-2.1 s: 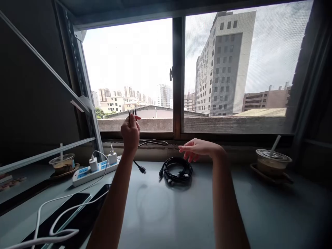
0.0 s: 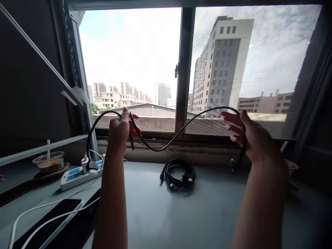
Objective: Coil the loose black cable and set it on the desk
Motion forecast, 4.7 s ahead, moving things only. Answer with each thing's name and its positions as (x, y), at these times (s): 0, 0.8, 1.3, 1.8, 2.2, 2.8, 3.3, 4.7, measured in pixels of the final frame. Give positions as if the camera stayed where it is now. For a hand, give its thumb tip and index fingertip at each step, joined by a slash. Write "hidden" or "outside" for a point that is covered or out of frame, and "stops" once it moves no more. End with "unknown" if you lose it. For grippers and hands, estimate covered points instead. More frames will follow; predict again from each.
black HDMI cable: (169, 143) (165, 131) (168, 132) (169, 139) (175, 134) (192, 175) (199, 166) (206, 130)
left hand: (127, 106)/(135, 119) (124, 107)/(124, 124) (139, 113)/(142, 127) (145, 114)/(148, 129) (146, 113)/(152, 131) (193, 131)/(194, 161) (200, 139)/(196, 149) (187, 130)/(183, 139)
right hand: (241, 110)/(228, 115) (213, 114)/(211, 111) (201, 113)/(193, 113) (184, 121)/(172, 120) (188, 119)/(178, 116) (189, 162)/(179, 148) (196, 145)/(185, 129) (218, 117)/(222, 99)

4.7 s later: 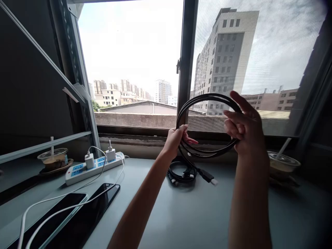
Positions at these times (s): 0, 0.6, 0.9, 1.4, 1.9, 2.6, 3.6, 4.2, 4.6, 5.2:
black HDMI cable: (209, 126) (210, 115) (210, 114) (205, 115) (206, 116) (200, 113) (183, 126) (182, 132) stops
left hand: (189, 126)/(185, 135) (196, 133)/(201, 141) (196, 133)/(201, 141) (196, 135)/(201, 141) (195, 137)/(199, 152) (187, 130)/(191, 132) (167, 126)/(168, 131) (174, 124)/(169, 129) (160, 114)/(169, 126) (168, 120)/(168, 125)
right hand: (221, 112)/(226, 94) (224, 106)/(238, 85) (224, 106)/(236, 85) (219, 107)/(226, 91) (218, 107)/(226, 88) (213, 111)/(215, 103) (189, 120)/(201, 108) (191, 119)/(193, 112) (190, 118)/(191, 113) (193, 117)/(190, 111)

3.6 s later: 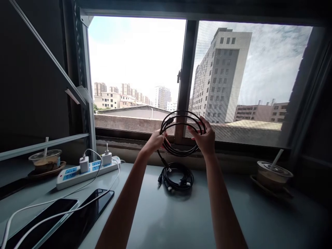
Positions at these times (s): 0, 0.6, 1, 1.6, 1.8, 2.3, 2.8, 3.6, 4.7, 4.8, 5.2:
black HDMI cable: (182, 133) (181, 139) (181, 140) (181, 142) (181, 142) (183, 144) (182, 146) (182, 148) (191, 139) (192, 139) (185, 142)
left hand: (167, 132)/(168, 137) (174, 130)/(169, 135) (161, 120)/(169, 132) (169, 126)/(169, 131) (169, 126)/(167, 132) (170, 126)/(171, 134) (172, 126)/(176, 136) (179, 125)/(164, 142) (178, 124)/(177, 134) (176, 123)/(178, 133) (168, 122)/(166, 134)
right hand: (188, 127)/(200, 116) (190, 127)/(193, 120) (190, 126)/(190, 121) (192, 125)/(190, 119) (193, 125)/(189, 119) (189, 125)/(186, 122) (184, 125)/(186, 118) (187, 124)/(185, 135) (203, 119)/(205, 116) (207, 118)/(208, 116) (194, 124)/(195, 121)

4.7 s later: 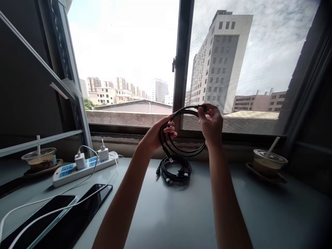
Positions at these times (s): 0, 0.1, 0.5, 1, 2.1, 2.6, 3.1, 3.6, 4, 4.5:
black HDMI cable: (185, 130) (185, 130) (179, 133) (182, 151) (177, 165) stops
left hand: (172, 116)/(171, 125) (170, 114)/(172, 125) (162, 114)/(160, 127) (174, 144)/(172, 140) (169, 159)/(164, 158) (150, 156)/(154, 158) (151, 160)/(153, 168) (159, 165)/(159, 173) stops
right hand: (199, 109)/(200, 106) (203, 108)/(204, 105) (189, 115)/(190, 111) (185, 140)/(184, 136) (181, 155)/(182, 155) (185, 155)/(185, 153) (195, 166)/(197, 166) (193, 169)/(196, 171) (194, 170)/(196, 168) unknown

